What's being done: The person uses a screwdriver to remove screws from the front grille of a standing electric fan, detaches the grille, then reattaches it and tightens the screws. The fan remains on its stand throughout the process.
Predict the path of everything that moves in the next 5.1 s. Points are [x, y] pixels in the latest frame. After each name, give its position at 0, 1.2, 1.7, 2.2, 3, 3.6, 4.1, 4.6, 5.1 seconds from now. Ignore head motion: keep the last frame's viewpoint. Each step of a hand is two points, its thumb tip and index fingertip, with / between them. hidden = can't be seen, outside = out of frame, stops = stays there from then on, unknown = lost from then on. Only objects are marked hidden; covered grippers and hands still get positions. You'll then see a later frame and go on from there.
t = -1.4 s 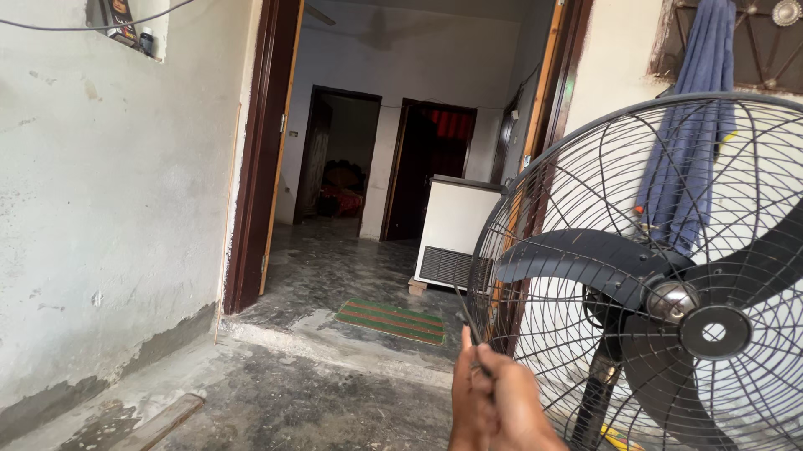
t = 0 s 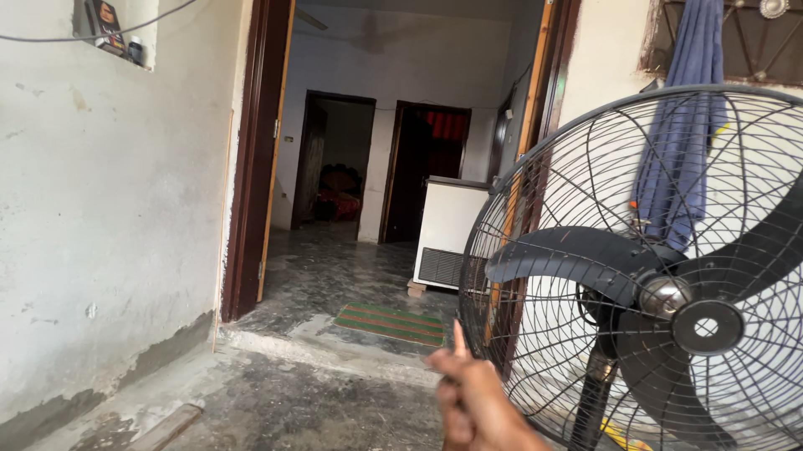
black and yellow screwdriver: [465, 345] [483, 332] [625, 227] [599, 181] [573, 145] [500, 142] [463, 112] [533, 109] [538, 141]
black pedestal fan: [665, 303] [665, 303] [684, 308] [685, 307] [687, 306] [678, 305] [684, 301] [696, 302] [683, 300]
left hand: [475, 355]/[486, 342] [465, 344]/[449, 317] [469, 260]/[462, 244] [500, 215]/[494, 211] [499, 225]/[500, 208] [479, 237]/[480, 238] stops
right hand: [440, 358]/[437, 370] [498, 364]/[488, 369] [624, 244]/[628, 224] [614, 194]/[608, 176] [590, 157]/[589, 136] [523, 149]/[530, 144] [498, 138]/[504, 134] [543, 131]/[546, 132] [576, 142]/[565, 145]

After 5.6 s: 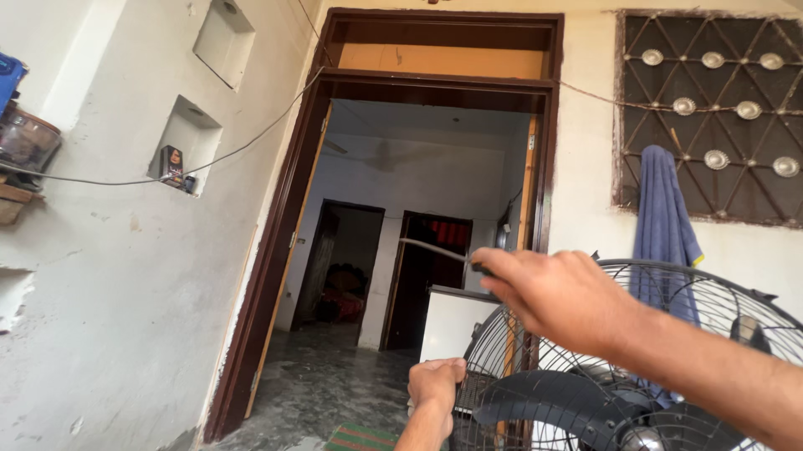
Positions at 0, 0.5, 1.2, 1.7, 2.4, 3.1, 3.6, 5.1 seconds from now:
black and yellow screwdriver: [462, 258] [498, 300] [487, 301] [503, 276] [656, 346] outside outside outside
black pedestal fan: [642, 436] [645, 438] [646, 446] [650, 450] [633, 439] [636, 450] [642, 450] [601, 146]
left hand: [463, 367]/[464, 365] [466, 367]/[466, 363] [465, 366]/[465, 365] [467, 360]/[466, 357] [563, 391]/[529, 323] outside/[629, 398] outside/[650, 411] outside
right hand: [493, 295]/[489, 279] [501, 320]/[516, 321] [508, 310]/[517, 310] [515, 296]/[517, 271] [671, 368]/[681, 361] outside outside outside

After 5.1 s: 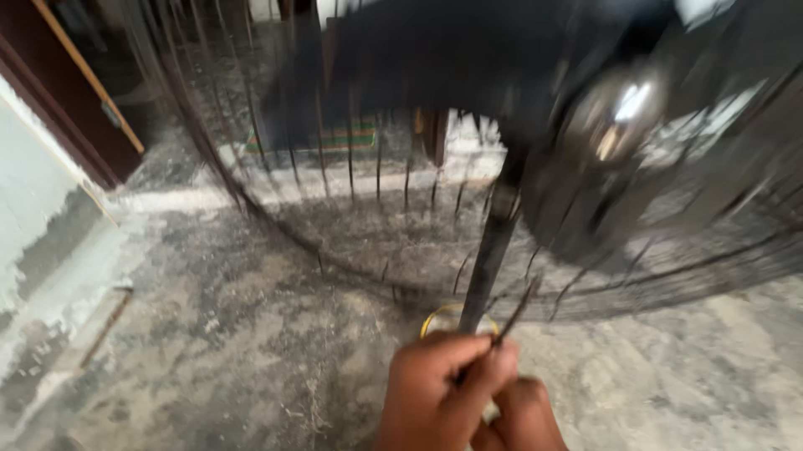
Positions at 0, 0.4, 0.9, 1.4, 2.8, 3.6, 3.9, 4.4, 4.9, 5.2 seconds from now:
black and yellow screwdriver: [499, 338] [536, 262] outside hidden hidden hidden hidden hidden hidden hidden
left hand: [503, 358]/[496, 378] [696, 202]/[658, 235] unknown
right hand: [471, 396]/[471, 370] [589, 328]/[585, 283] outside unknown

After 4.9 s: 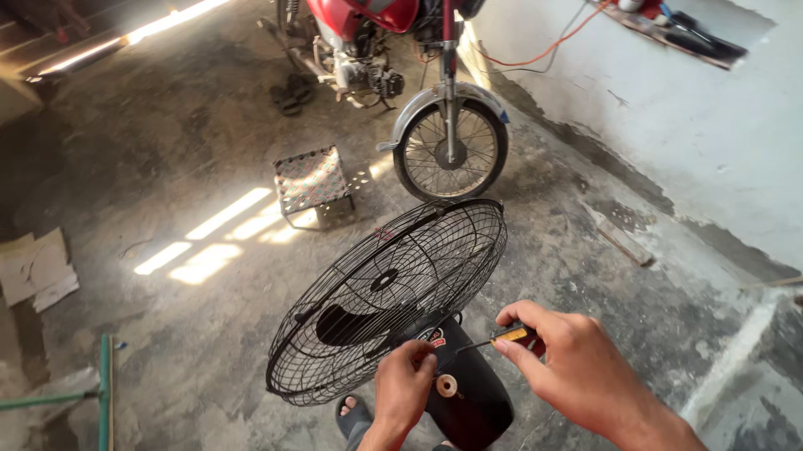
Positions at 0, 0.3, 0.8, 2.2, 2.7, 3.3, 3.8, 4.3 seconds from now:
black and yellow screwdriver: [493, 340] [479, 332] [449, 361] [421, 405] [410, 408] [416, 408] [471, 361] [483, 308]
black pedestal fan: [408, 319] [408, 319] [408, 319] [373, 317] [371, 316] [374, 322] [383, 323] [394, 289]
left hand: [430, 355]/[430, 347] [422, 365]/[419, 362] [428, 378]/[424, 378] [415, 390]/[418, 379] [417, 397]/[416, 394] [414, 395]/[417, 393] [416, 376]/[420, 367] [427, 355]/[382, 317]
right hand: [494, 342]/[503, 316] [478, 339]/[488, 324] [458, 371]/[458, 347] [427, 431]/[440, 423] [414, 435]/[430, 429] [422, 432]/[435, 415] [477, 361]/[483, 347] [495, 301]/[490, 300]

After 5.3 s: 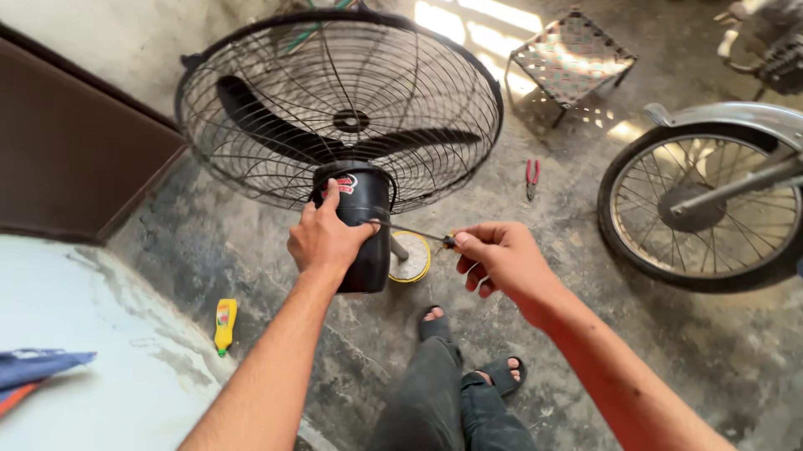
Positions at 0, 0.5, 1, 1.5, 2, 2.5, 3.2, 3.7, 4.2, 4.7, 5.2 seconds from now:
black and yellow screwdriver: [439, 239] [447, 188] [422, 156] [416, 171] [399, 186] [395, 180] [390, 194] [396, 198] [400, 202] stops
black pedestal fan: [349, 153] [335, 152] [297, 175] [287, 207] [292, 215] [287, 216] [282, 232] stops
left hand: [376, 229]/[332, 180] [388, 214]/[327, 182] [368, 220]/[299, 213] [361, 241]/[292, 246] [367, 238]/[300, 250] [353, 239]/[294, 264] [353, 243]/[296, 254] [364, 250]/[301, 256] stops
right hand: [460, 239]/[450, 247] [473, 172]/[463, 185] [437, 141]/[425, 157] [427, 149]/[422, 166] [411, 167]/[409, 174] [407, 166]/[405, 171] [401, 177]/[400, 190] [405, 187]/[399, 200] [413, 192]/[405, 202] stops

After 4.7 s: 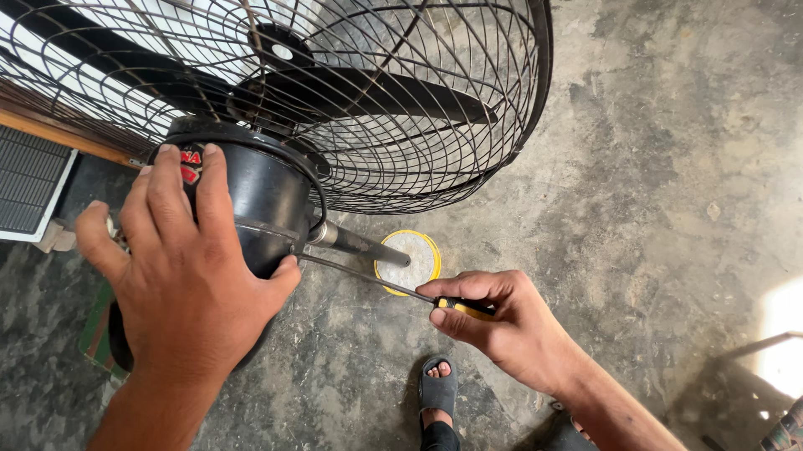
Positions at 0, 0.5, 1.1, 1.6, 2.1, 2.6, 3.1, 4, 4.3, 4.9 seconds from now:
black pedestal fan: [261, 98] [261, 99] [258, 105] [258, 113] [244, 104] [242, 118] [241, 119] [245, 122] stops
left hand: [288, 257]/[208, 158] [287, 258]/[208, 158] [295, 261]/[207, 159] [292, 260]/[212, 161] [282, 268]/[205, 153] [286, 279]/[209, 162] stops
right hand: [435, 320]/[421, 300] [438, 322]/[426, 300] [441, 322]/[427, 297] [446, 318]/[428, 293] [440, 307]/[426, 286] [441, 302]/[423, 282] [435, 309]/[422, 289] [429, 317]/[417, 293] [422, 317]/[416, 293] [428, 308]/[416, 291]

